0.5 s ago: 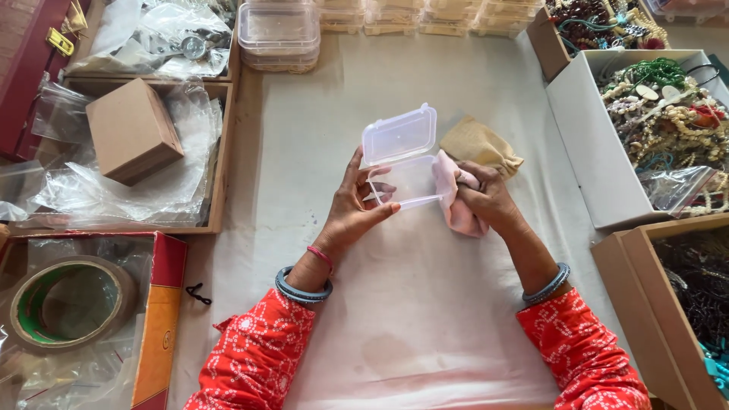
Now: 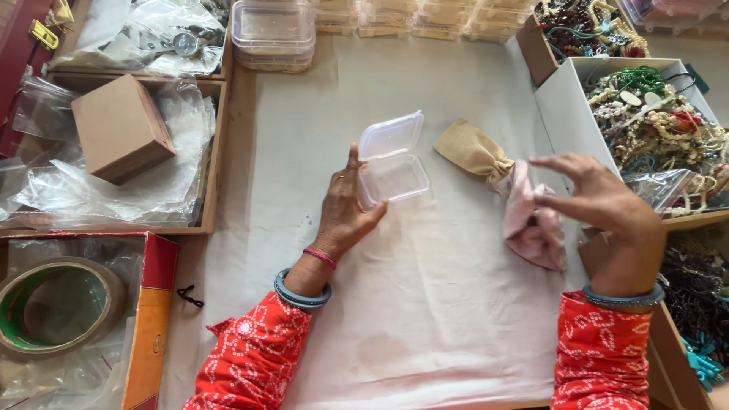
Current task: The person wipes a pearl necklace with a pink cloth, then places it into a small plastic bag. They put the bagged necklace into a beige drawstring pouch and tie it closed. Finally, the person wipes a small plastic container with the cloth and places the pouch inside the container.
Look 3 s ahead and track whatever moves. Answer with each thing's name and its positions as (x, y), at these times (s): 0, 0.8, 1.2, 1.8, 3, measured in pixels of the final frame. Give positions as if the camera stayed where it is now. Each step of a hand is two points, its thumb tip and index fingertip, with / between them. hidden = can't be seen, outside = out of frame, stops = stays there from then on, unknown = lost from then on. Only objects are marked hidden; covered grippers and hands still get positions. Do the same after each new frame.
beige drawstring pouch: (473, 150) (457, 136) (390, 178) (387, 176) (393, 171)
left hand: (383, 203)/(350, 141) (369, 198)/(357, 159) (371, 200)/(348, 150) (387, 208)/(362, 154) (370, 188)/(369, 177)
right hand: (531, 204)/(531, 161) (489, 142)/(496, 133) (415, 171)/(415, 160) (408, 169)/(411, 156) (403, 180)/(411, 158)

